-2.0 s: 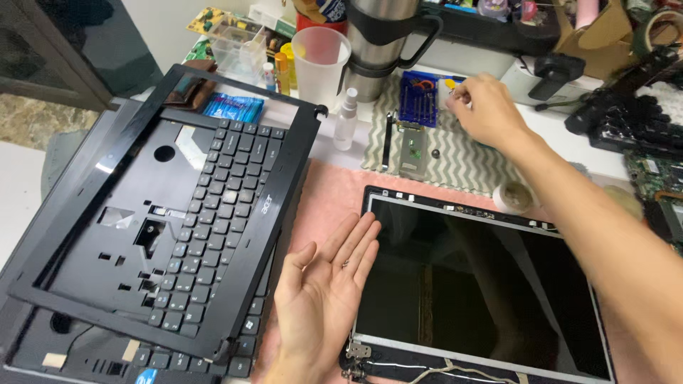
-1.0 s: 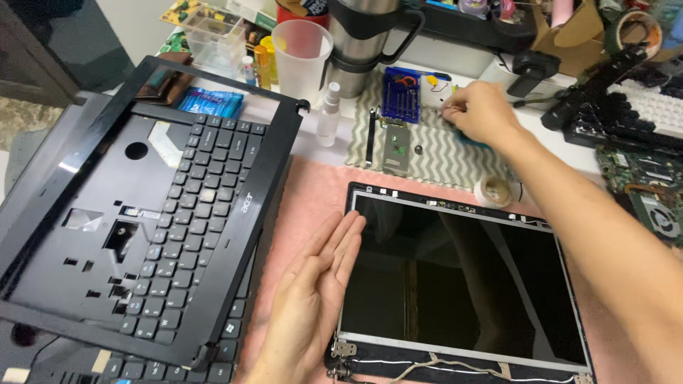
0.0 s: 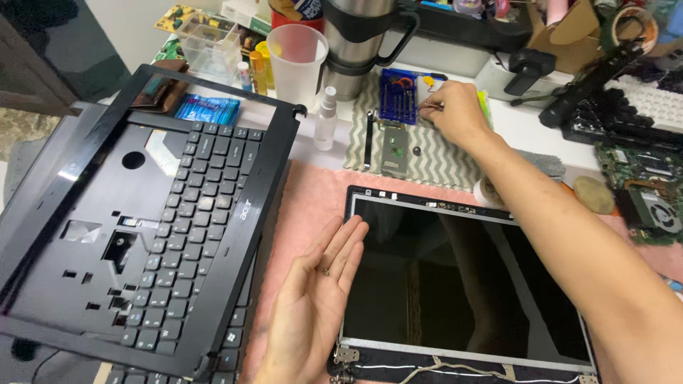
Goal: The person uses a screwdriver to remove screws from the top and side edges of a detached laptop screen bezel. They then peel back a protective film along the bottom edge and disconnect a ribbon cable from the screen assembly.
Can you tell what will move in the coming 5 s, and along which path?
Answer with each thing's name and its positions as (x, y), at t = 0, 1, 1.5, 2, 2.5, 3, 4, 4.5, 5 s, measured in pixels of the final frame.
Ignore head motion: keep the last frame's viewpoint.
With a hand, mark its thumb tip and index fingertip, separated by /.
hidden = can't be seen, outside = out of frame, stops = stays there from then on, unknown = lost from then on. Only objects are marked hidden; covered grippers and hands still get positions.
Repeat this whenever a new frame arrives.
small metal precision screwdriver: (435, 106) hidden hidden (378, 251) (366, 257) (394, 258) (428, 263) (428, 266) (410, 203)
left hand: (316, 250)/(341, 219) (318, 249)/(344, 220) (315, 251)/(344, 222) (305, 246)/(341, 223) (315, 249)/(340, 229) (359, 254)/(366, 251) (392, 285)/(386, 276) (393, 290)/(388, 280) (390, 233)/(387, 225)
right hand: (421, 111)/(421, 106) (424, 118)/(421, 115) (428, 115)/(426, 114) (357, 250)/(354, 246) (345, 255)/(347, 247) (368, 248)/(369, 240) (418, 266)/(408, 256) (422, 264)/(416, 260) (405, 201)/(403, 194)

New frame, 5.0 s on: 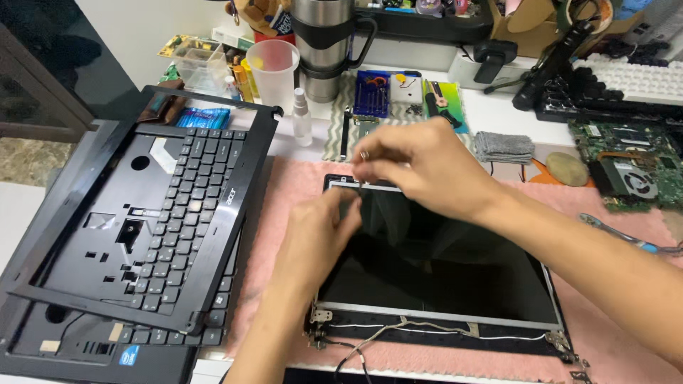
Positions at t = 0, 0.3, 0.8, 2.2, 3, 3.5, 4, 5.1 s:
small metal precision screwdriver: (362, 173) (353, 154) (351, 160) (350, 160) (351, 164) (348, 169) (348, 167) hidden
left hand: (360, 207)/(359, 202) (341, 186)/(349, 178) (339, 191)/(345, 182) (326, 191)/(335, 182) (325, 188)/(330, 184) (296, 171)/(313, 184) (305, 176)/(307, 155) (314, 189)/(325, 176)
right hand: (358, 171)/(355, 165) (348, 145)/(345, 140) (348, 151)/(345, 146) (347, 152)/(342, 151) (341, 157)/(374, 151) (347, 167)/(355, 156) (351, 165)/(358, 161) (384, 177)/(391, 172)

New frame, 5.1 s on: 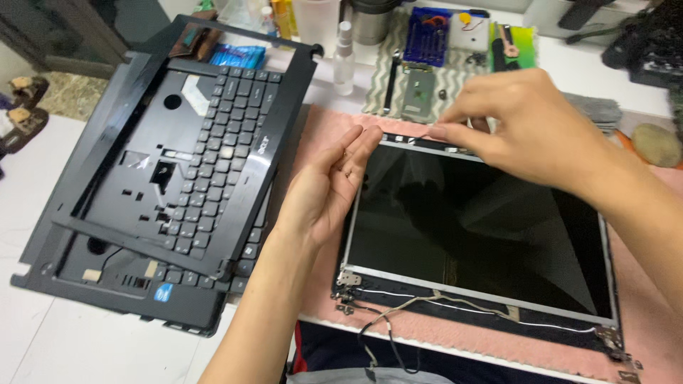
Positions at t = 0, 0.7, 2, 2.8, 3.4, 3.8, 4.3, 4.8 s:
small metal precision screwdriver: hidden (548, 237) outside outside outside outside (661, 142) (655, 148)
left hand: (348, 143)/(360, 130) (508, 201)/(544, 189) (660, 274)/(651, 277) (505, 309)/(514, 325) (583, 265)/(575, 258) (596, 174)/(588, 171) (586, 168)/(579, 164) (575, 167)/(563, 159)
right hand: (432, 135)/(440, 131) (556, 234)/(540, 218) (653, 279)/(641, 250) outside/(680, 274) outside (676, 155)/outside (652, 141)/(663, 118) (648, 151)/(649, 128)

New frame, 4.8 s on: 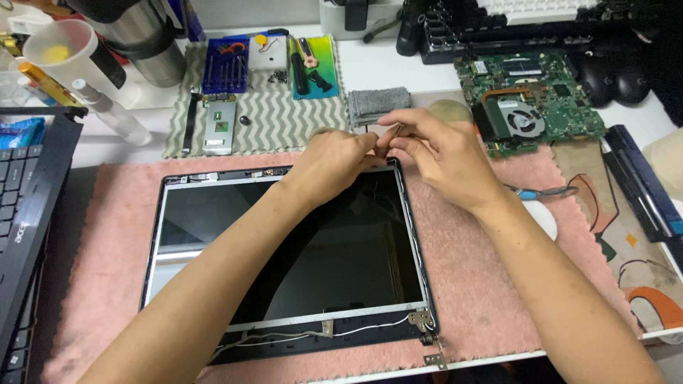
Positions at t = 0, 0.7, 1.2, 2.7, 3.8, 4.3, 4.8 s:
small metal precision screwdriver: (393, 135) (393, 133) (388, 139) (385, 146) (383, 146) (382, 143) (391, 140)
left hand: (379, 160)/(368, 155) (375, 160)/(374, 155) (369, 164)/(372, 159) (370, 164)/(368, 157) (368, 155)/(370, 149) (303, 179)/(308, 153) (301, 173)/(329, 178)
right hand: (391, 139)/(379, 120) (387, 137)/(387, 121) (383, 141)/(381, 126) (380, 133)/(375, 117) (381, 133)/(366, 104) (385, 133)/(370, 103) (390, 149)/(381, 112)

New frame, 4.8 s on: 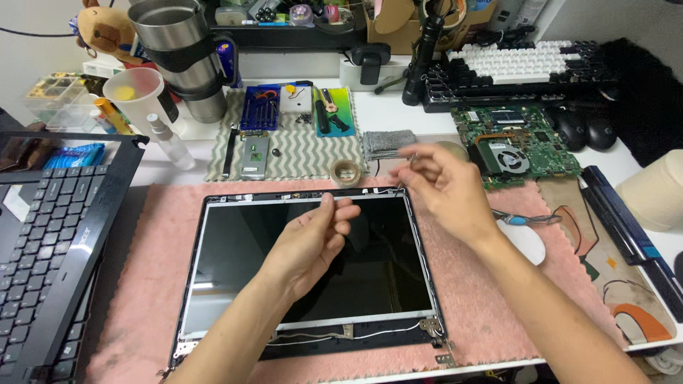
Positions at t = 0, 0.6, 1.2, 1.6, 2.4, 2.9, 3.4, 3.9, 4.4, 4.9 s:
small metal precision screwdriver: (406, 170) (463, 237) (478, 273) (478, 276) (473, 309) (461, 317) (452, 318) (443, 318) hidden hidden
left hand: (329, 195)/(351, 201) (366, 212)/(348, 246) (406, 259)/(400, 287) (425, 293)/(420, 293) (428, 329)/(432, 316) (429, 331)/(432, 324) (401, 333)/(423, 339) (396, 326)/(435, 320) (355, 277)/(387, 276) (371, 244)/(384, 271)
right hand: (404, 176)/(398, 148) (462, 237)/(462, 213) (477, 273)/(479, 252) (481, 278)/(484, 259) (465, 317)/(469, 302) (453, 321)/(447, 306) (445, 322)/(442, 316) (440, 326)/(439, 316) (407, 315)/(455, 324) (415, 328)/(446, 324)

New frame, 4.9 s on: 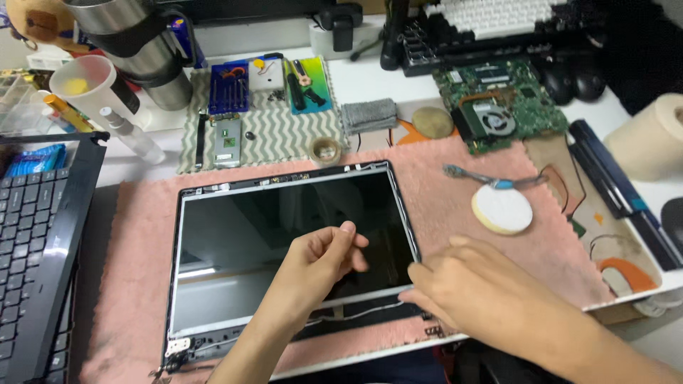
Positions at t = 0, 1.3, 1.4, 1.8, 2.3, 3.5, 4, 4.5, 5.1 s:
small metal precision screwdriver: hidden (460, 286) (459, 289) (458, 283) (425, 285) hidden hidden hidden (344, 290)
left hand: (352, 225)/(368, 249) (412, 299)/(411, 294) (417, 300)/(416, 297) (424, 297)/(424, 295) (393, 306)/(425, 294) (285, 259)/(289, 244) (320, 279)/(326, 266) (297, 279)/(302, 249) (250, 266)/(303, 250)
right hand: (403, 301)/(433, 294) (452, 292)/(440, 292) (450, 298)/(440, 298) (459, 289)/(444, 285) (453, 287)/(452, 297) (471, 300)/(442, 300) (448, 297)/(442, 299) (464, 307)/(444, 304) (343, 303)/(322, 285)

